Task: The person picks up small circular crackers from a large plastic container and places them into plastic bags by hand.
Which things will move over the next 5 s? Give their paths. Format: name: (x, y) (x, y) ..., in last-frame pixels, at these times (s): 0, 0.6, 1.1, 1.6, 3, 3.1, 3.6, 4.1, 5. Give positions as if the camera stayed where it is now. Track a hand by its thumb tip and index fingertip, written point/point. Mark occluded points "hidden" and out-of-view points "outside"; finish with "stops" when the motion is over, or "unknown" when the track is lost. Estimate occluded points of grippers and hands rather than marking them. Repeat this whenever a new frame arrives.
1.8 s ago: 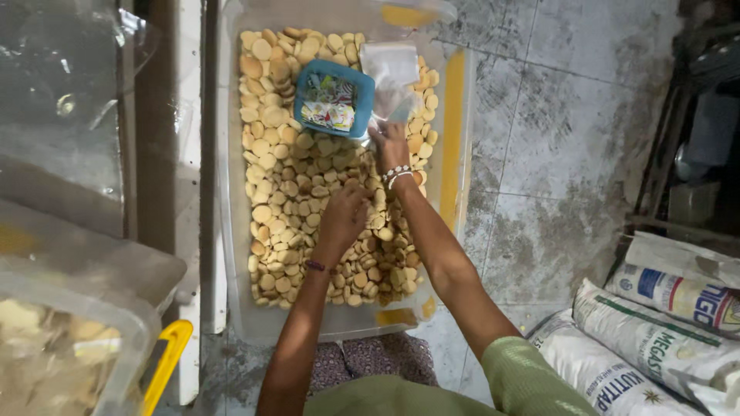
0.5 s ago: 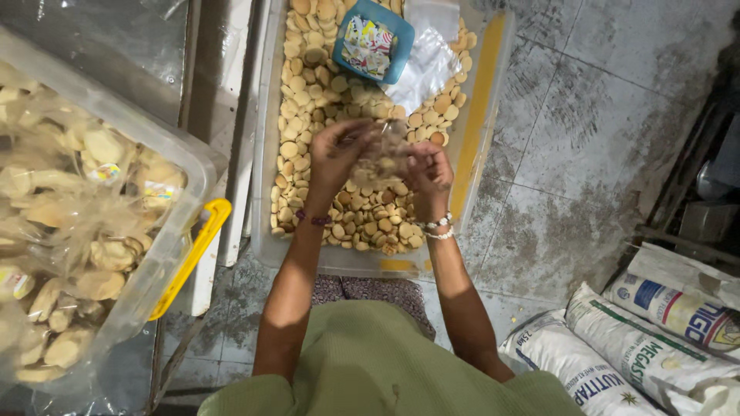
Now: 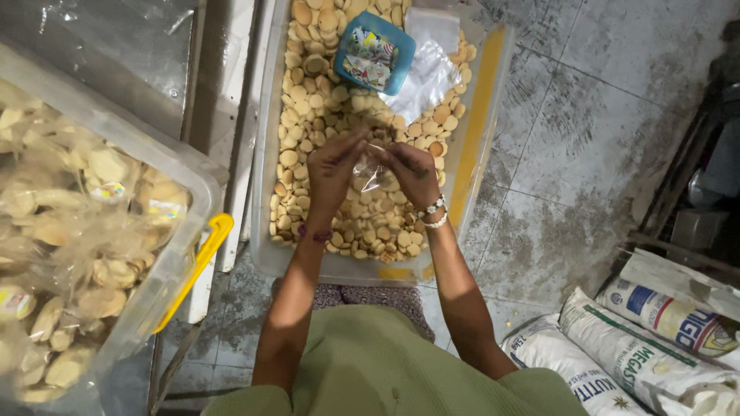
clear plastic bag: (370, 171) (358, 134) (350, 126) (348, 148) (359, 206) (359, 205) (359, 209) (356, 217) (370, 220)
small printed label: hidden hidden (379, 68) (354, 135) hidden hidden hidden hidden hidden
handful of round crackers: hidden hidden hidden hidden hidden hidden hidden (381, 224) (404, 199)
left hand: (360, 149)/(362, 139) (342, 131)/(348, 121) (330, 125)/(336, 115) (334, 148)/(341, 128) (341, 214)/(353, 198) (341, 214)/(353, 198) (343, 212)/(353, 199) (341, 220)/(353, 204) (353, 229)/(365, 207)
right hand: (385, 158)/(381, 153) (380, 67)/(383, 68) (375, 65)/(380, 62) (357, 147)/(355, 135) (383, 240)/(368, 228) (382, 241)/(368, 229) (373, 249)/(368, 239) (385, 233)/(384, 218) (388, 210)/(399, 187)

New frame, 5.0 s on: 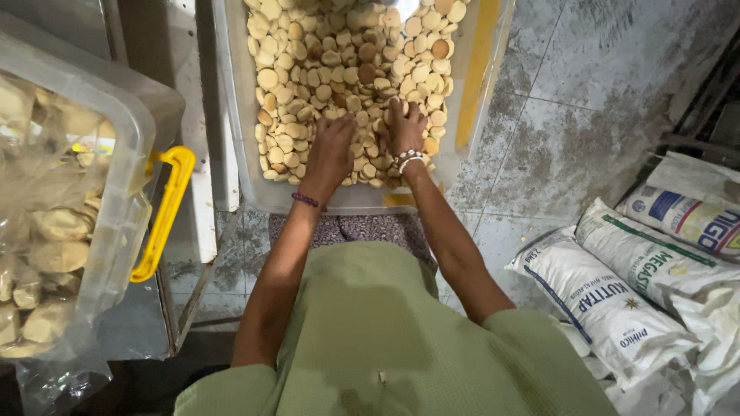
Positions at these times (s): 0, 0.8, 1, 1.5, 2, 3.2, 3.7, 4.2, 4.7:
clear plastic bag: (361, 136) (363, 130) (366, 137) (374, 139) (378, 127) outside outside hidden hidden
handful of round crackers: (402, 116) (421, 134) (399, 135) (379, 124) (372, 139) outside outside hidden hidden
left hand: (344, 149)/(354, 122) (347, 136)/(356, 117) (352, 139)/(364, 113) (360, 132)/(372, 119) (378, 91)/(373, 88) outside outside (366, 91)/(363, 67) (373, 88)/(381, 84)
right hand: (386, 130)/(396, 101) (447, 116)/(414, 105) (418, 119)/(389, 110) (398, 153)/(377, 135) (400, 74)/(399, 88) outside outside (404, 5)/outside outside

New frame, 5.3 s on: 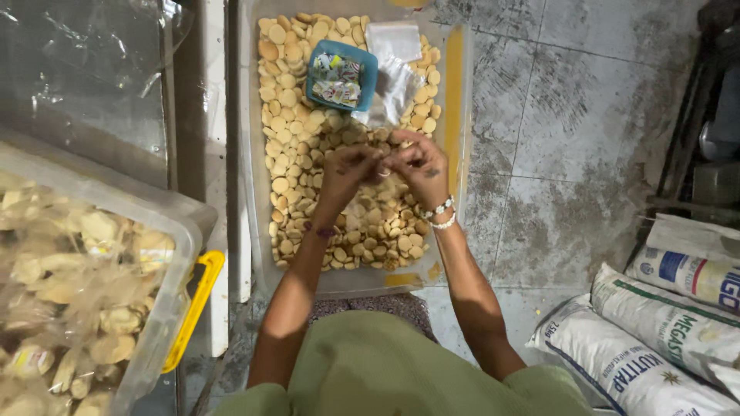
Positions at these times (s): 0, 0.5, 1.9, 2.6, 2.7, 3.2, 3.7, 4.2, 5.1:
clear plastic bag: (377, 191) (369, 203) (315, 178) (318, 206) (321, 207) (326, 206) (329, 199) (359, 199) (373, 195)
left hand: (377, 153)/(382, 155) (354, 176)/(355, 180) (299, 191)/(300, 167) (308, 217)/(308, 195) (308, 217)/(309, 196) (312, 216)/(315, 194) (316, 211)/(319, 190) (340, 206)/(348, 186) (356, 194)/(368, 177)
right hand: (389, 156)/(396, 137) (372, 183)/(373, 188) (381, 159)/(374, 149) (359, 188)/(356, 179) (362, 189)/(359, 182) (392, 156)/(392, 148) (362, 151)/(359, 135) (411, 195)/(407, 200) (409, 179)/(407, 169)

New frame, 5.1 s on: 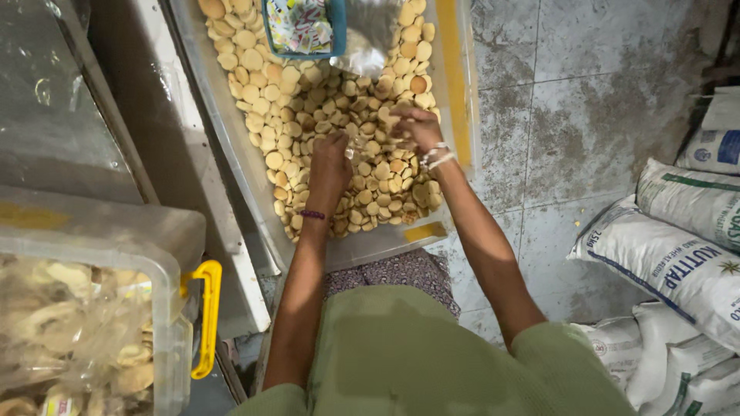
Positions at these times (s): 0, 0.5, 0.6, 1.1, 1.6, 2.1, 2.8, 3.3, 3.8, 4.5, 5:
clear plastic bag: (356, 155) (357, 157) (356, 155) (344, 162) (348, 159) (346, 160) (350, 160) (357, 162) (350, 175) (324, 167) (346, 162)
handful of round crackers: hidden hidden hidden hidden (392, 142) (404, 153) (407, 153) (366, 159) (350, 181) (325, 173) (347, 164)
left hand: (340, 158)/(347, 136) (349, 159)/(350, 135) (350, 159)/(348, 136) (334, 169)/(334, 143) (343, 158)/(342, 140) (338, 161)/(335, 136) (345, 163)/(342, 145) (346, 162)/(350, 137) (333, 154)/(325, 168) (319, 170)/(308, 157) (340, 177)/(334, 165)
right hand: (396, 127)/(392, 115) (381, 139)/(369, 136) (399, 124)/(386, 123) (378, 147)/(374, 119) (386, 148)/(385, 130) (416, 138)/(391, 132) (420, 134)/(392, 132) (380, 142)/(362, 142) (407, 130)/(390, 138) (328, 151)/(311, 141) (365, 162)/(349, 143)

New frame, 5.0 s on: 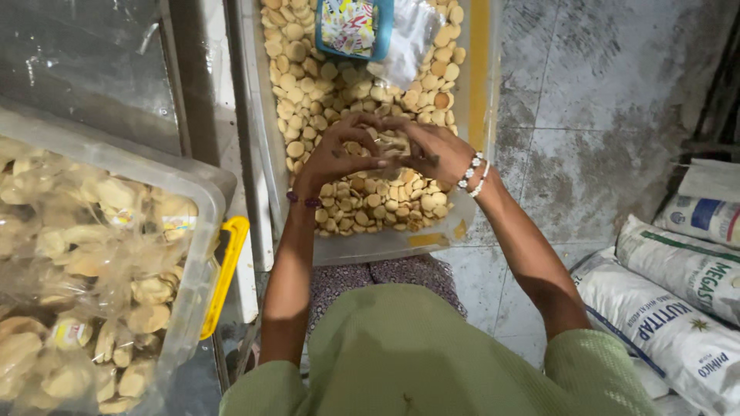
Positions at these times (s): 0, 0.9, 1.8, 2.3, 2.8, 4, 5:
clear plastic bag: (387, 154) (410, 131) (416, 141) (415, 141) (406, 135) (407, 135) (374, 203)
handful of round crackers: (387, 156) (408, 133) (407, 145) (407, 146) (400, 140) (400, 140) (374, 206)
left hand: (379, 166)/(376, 154) (375, 135)/(395, 106) (401, 154)/(403, 122) (390, 143)/(396, 117) (387, 126)/(397, 114) (386, 142)/(396, 116) (366, 198)/(364, 195)
right hand: (404, 157)/(392, 137) (455, 118)/(447, 112) (454, 144)/(446, 130) (455, 139)/(446, 128) (451, 132)/(439, 121) (453, 138)/(444, 129) (399, 216)/(396, 217)

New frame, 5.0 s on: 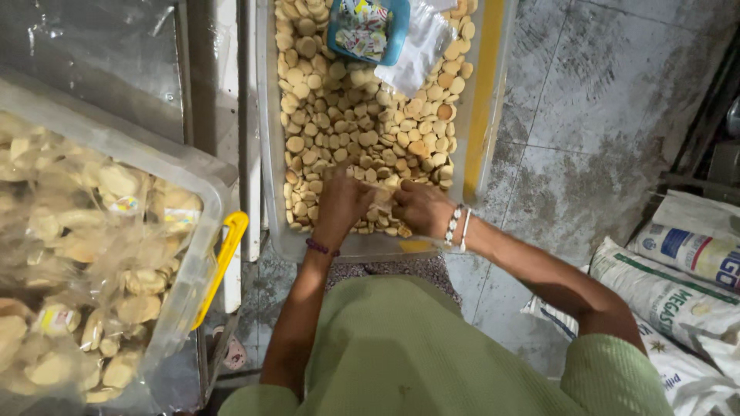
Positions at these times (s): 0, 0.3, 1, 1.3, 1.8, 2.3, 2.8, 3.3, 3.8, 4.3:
clear plastic bag: (379, 199) (362, 185) (355, 157) (345, 199) outside (34, 313) hidden hidden hidden hidden
clear plastic bag: hidden hidden hidden hidden hidden hidden (420, 77) (403, 127) (397, 216) (378, 236)
handful of round crackers: (379, 202) (362, 191) (356, 161) (348, 205) outside (40, 322) hidden hidden hidden hidden
left hand: (372, 193)/(371, 190) (349, 182)/(355, 168) (347, 167)/(343, 155) (338, 206)/(328, 202) outside outside (409, 131)/(412, 122) (389, 121)/(412, 119) (398, 183)/(395, 186) (371, 228)/(367, 230)
right hand: (402, 214)/(399, 215) (398, 127)/(387, 119) (358, 166)/(366, 150) (374, 191)/(360, 184) outside (22, 269)/outside (439, 69)/(442, 53) (425, 151)/(415, 145) (406, 189)/(407, 179) (385, 245)/(392, 245)

